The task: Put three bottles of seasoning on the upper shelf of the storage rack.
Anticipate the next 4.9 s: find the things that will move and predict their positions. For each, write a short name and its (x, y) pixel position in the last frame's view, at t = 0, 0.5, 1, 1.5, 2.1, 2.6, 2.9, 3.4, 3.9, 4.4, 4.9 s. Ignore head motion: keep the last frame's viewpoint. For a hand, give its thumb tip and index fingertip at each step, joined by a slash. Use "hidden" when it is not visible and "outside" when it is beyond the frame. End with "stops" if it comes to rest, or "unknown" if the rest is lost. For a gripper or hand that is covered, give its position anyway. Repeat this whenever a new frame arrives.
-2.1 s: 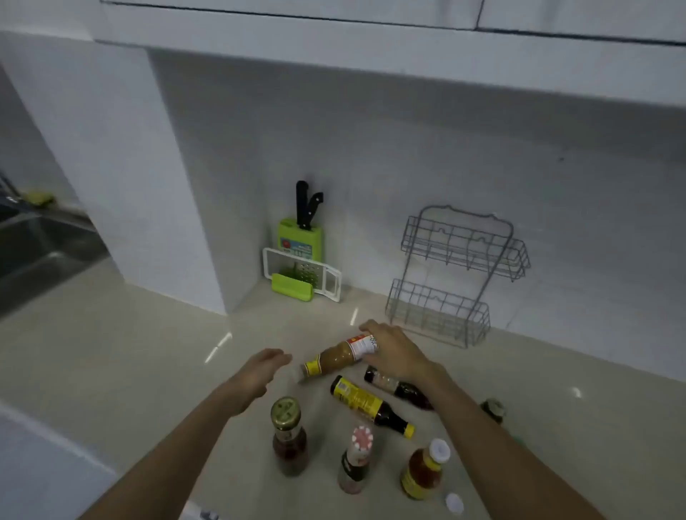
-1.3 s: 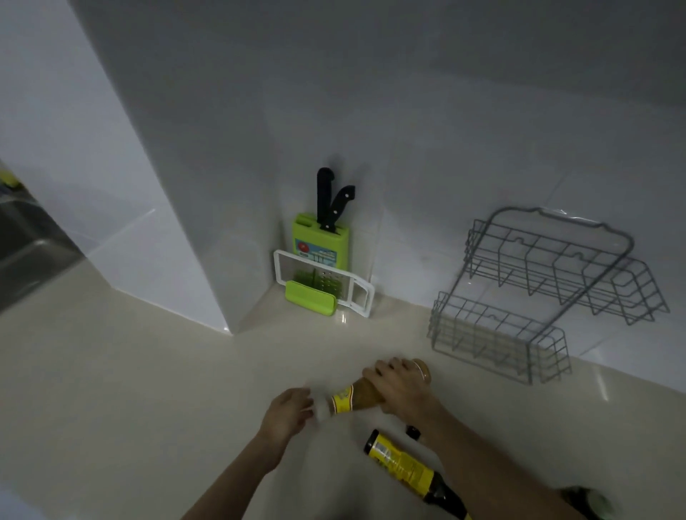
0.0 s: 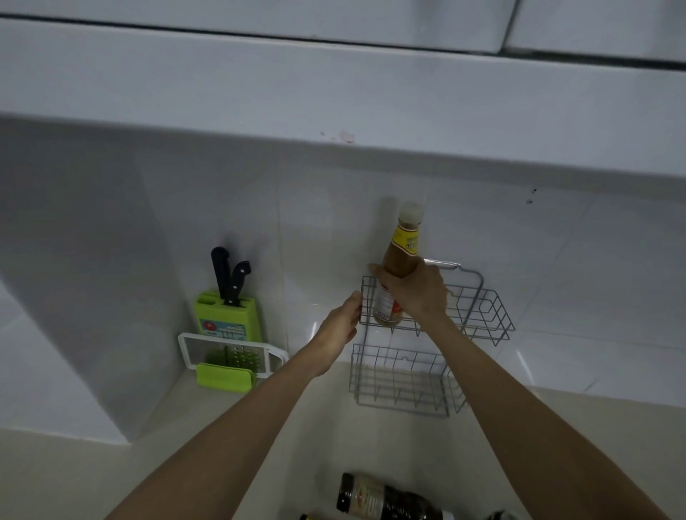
tall soybean paste bottle with red and yellow labels: (399, 266) (385, 271) (384, 267) (384, 274) stops
dark sauce bottle with white cap: (391, 502) (391, 502) (391, 502) (386, 503) (381, 492) (411, 392) (457, 274) (418, 286) stops
Maggi bottle with yellow label and cap: (307, 517) (307, 517) (307, 517) (307, 517) (307, 517) (307, 517) (307, 517) (307, 517) (307, 517) outside (380, 459)
left hand: (357, 292)/(358, 297) (349, 291)/(359, 300) (347, 295)/(354, 302) (316, 408)/(321, 402) (329, 410)/(334, 407) (329, 361)/(333, 357) (363, 287)/(354, 277) (362, 281)/(377, 277) (340, 304)/(339, 301) (289, 378)/(300, 379) (304, 367)/(315, 367)
right hand: (368, 266)/(395, 270) (359, 282)/(386, 270) (375, 282)/(395, 277) outside/(397, 486) (360, 467)/(385, 482) (392, 385)/(391, 375) (436, 264)/(456, 249) (411, 261)/(419, 262) (422, 314)/(432, 300) outside (383, 464)/(388, 431)

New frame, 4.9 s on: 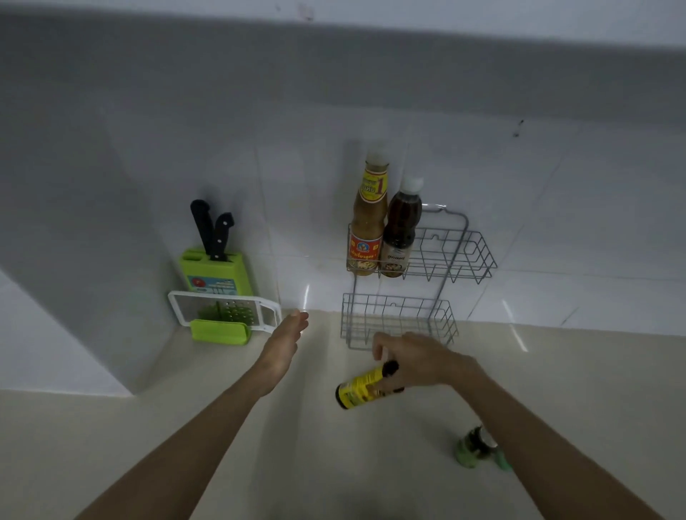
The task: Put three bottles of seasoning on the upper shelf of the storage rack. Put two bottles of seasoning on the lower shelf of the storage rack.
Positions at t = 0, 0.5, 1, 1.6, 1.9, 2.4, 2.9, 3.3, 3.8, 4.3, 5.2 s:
Maggi bottle with yellow label and cap: (371, 386) (493, 225) (447, 228) (442, 230) (440, 229) (437, 230) stops
red sauce bottle with gold lid: outside outside outside outside outside outside outside outside outside outside (257, 486)
left hand: (296, 312)/(307, 312) (334, 241)/(339, 237) (354, 226)/(353, 225) (357, 228)/(355, 224) (358, 228)/(355, 224) (356, 228)/(354, 226) (357, 229)/(354, 226) (358, 229)/(355, 227) (370, 242)/(346, 225) (246, 427)/(265, 400) outside/(272, 504)
right hand: (375, 391)/(379, 364) (477, 232)/(475, 206) (419, 226)/(435, 195) (421, 255)/(425, 215) (416, 253)/(432, 220) (408, 251)/(421, 223) (411, 256)/(410, 235) (416, 261)/(417, 232) (405, 266)/(434, 227) (337, 406)/(324, 400) (245, 482)/(225, 446)

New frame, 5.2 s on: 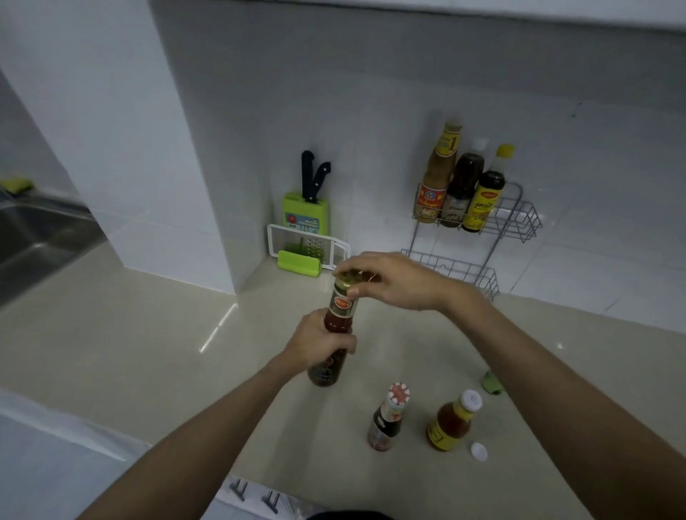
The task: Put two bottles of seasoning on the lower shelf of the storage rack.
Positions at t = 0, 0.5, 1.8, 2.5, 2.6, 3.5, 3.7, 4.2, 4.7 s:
red sauce bottle with gold lid: (334, 335) (351, 305) (411, 278) (447, 225) (443, 224) (422, 230) (422, 230) (444, 241) (444, 241)
left hand: (354, 348)/(349, 337) (365, 324)/(373, 315) (418, 319)/(412, 288) (398, 283)/(394, 255) (402, 281)/(397, 255) (402, 286)/(410, 262) (403, 288)/(406, 264) (369, 352)/(391, 323) (408, 430)/(407, 405)
right hand: (347, 290)/(335, 274) (367, 256)/(367, 240) (408, 216)/(423, 234) (433, 247)/(450, 236) (427, 250)/(440, 238) (407, 239)/(421, 240) (413, 246)/(423, 244) (434, 290)/(425, 281) (399, 396)/(396, 374)

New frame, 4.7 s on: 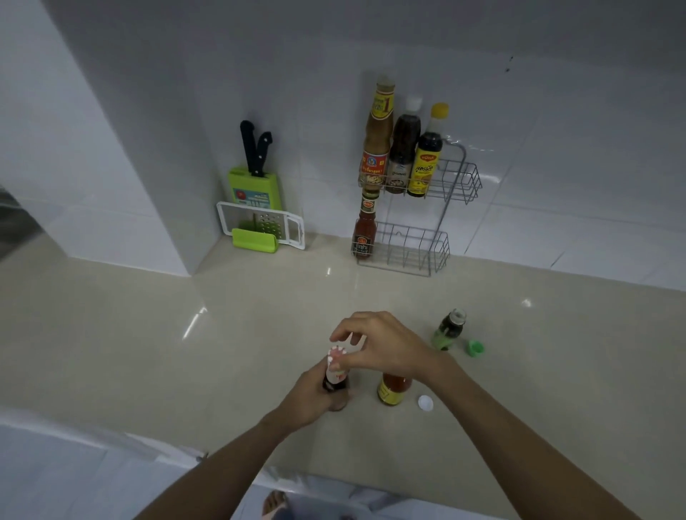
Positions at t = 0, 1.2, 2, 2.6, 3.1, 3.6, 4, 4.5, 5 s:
oyster sauce bottle with red and white cap: (337, 380) (337, 315) (324, 316) (330, 311) (327, 303) (355, 281) (372, 261) (400, 222) (385, 232)
left hand: (351, 393)/(350, 370) (352, 323)/(356, 317) (339, 319)/(349, 314) (352, 313)/(356, 309) (354, 297)/(352, 295) (373, 304)/(364, 274) (390, 301)/(375, 282) (358, 243)/(351, 214) (359, 245)/(365, 221)
right hand: (331, 362)/(332, 342) (342, 244)/(372, 245) (346, 225)/(373, 243) (357, 230)/(377, 247) (344, 230)/(363, 236) (356, 217)/(366, 231) (362, 244)/(372, 235) (393, 224)/(404, 214) (380, 223)/(390, 216)

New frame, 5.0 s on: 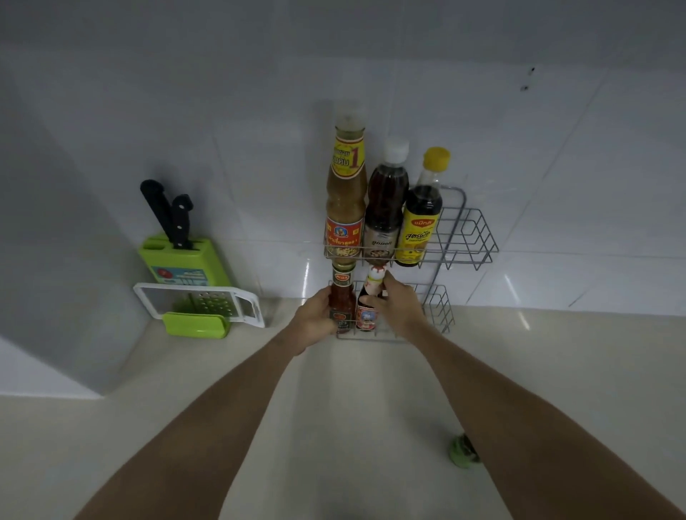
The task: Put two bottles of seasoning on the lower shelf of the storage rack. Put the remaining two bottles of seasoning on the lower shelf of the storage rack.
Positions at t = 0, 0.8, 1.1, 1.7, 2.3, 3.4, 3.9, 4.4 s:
orange chili sauce bottle with yellow label: outside outside outside outside outside outside outside (404, 449)
white bottle cap: outside outside outside outside (449, 496) hidden (430, 435) (422, 372)
left hand: (336, 335)/(341, 294) (335, 377)/(345, 336) outside/(399, 476) outside outside outside outside/(402, 493) outside/(401, 462)
right hand: (361, 297)/(373, 282) (413, 328)/(406, 298) (468, 469)/(446, 449) outside outside/(432, 475) (398, 487)/(431, 470) (391, 426)/(420, 451) (393, 443)/(402, 410)

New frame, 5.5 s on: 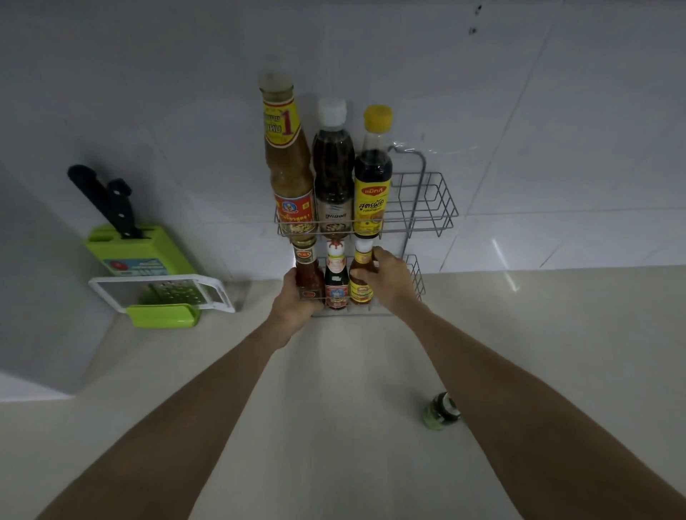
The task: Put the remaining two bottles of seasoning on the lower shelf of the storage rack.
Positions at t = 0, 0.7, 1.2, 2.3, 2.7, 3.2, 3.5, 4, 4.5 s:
small dark bottle with green label: (441, 411) (441, 411) (444, 401) (413, 399) (420, 411) (427, 423) (408, 385) (408, 365) (408, 278)
green bottle cap: (476, 418) (476, 418) (483, 413) (444, 375) (449, 383) (440, 360) (435, 347) (427, 327) (420, 260)
left hand: (326, 308)/(306, 270) (371, 368)/(364, 317) (461, 428)/(451, 396) (447, 420)/(435, 389) (456, 429)/(440, 392) (459, 431)/(458, 410) (421, 406)/(403, 387) (436, 421)/(414, 391) (342, 325)/(299, 284)
right hand: (354, 271)/(367, 264) (488, 362)/(463, 336) (482, 427)/(474, 401) (439, 398)/(434, 363) (440, 388)/(437, 359) (441, 376)/(458, 373) (429, 349)/(438, 359) (403, 347)/(414, 341) (400, 289)/(411, 266)

